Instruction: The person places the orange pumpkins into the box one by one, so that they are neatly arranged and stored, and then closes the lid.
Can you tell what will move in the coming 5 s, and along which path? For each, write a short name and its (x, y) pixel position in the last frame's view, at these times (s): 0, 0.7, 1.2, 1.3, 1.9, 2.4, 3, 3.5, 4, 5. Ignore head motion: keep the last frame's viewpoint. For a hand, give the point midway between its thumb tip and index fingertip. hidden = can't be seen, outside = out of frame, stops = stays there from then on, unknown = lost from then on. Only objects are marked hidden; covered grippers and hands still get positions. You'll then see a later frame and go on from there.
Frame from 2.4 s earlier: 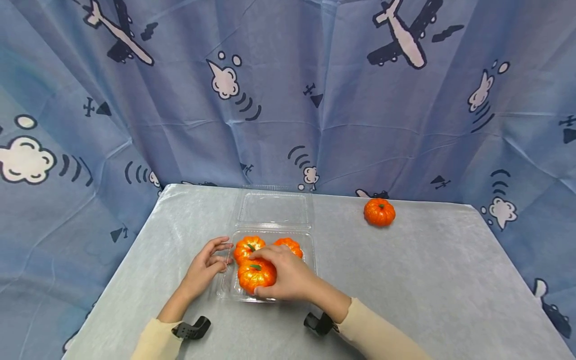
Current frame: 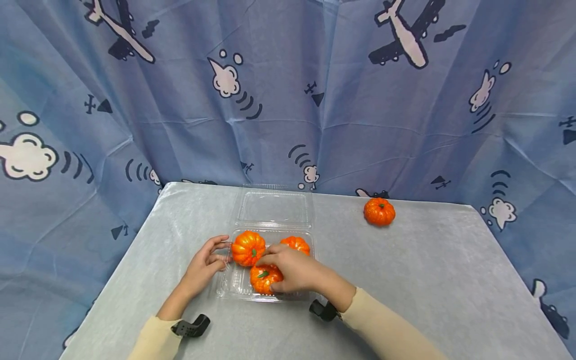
right hand: (275, 276) (276, 275) (279, 272) (280, 271) (297, 251) (323, 231) (357, 213) (376, 209) (383, 205) (384, 206)

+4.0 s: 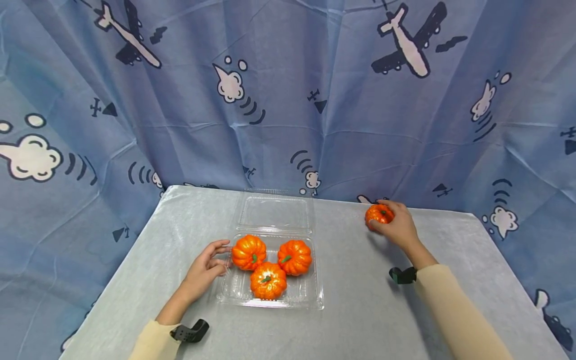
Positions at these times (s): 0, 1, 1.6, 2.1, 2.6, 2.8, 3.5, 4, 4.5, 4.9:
small orange pumpkin: (380, 217) (378, 218) (360, 226) (333, 251) (313, 274) (309, 278) (304, 283) (301, 281) (295, 283) (294, 282)
right hand: (384, 211) (385, 213) (366, 222) (337, 250) (316, 275) (312, 280) (306, 285) stops

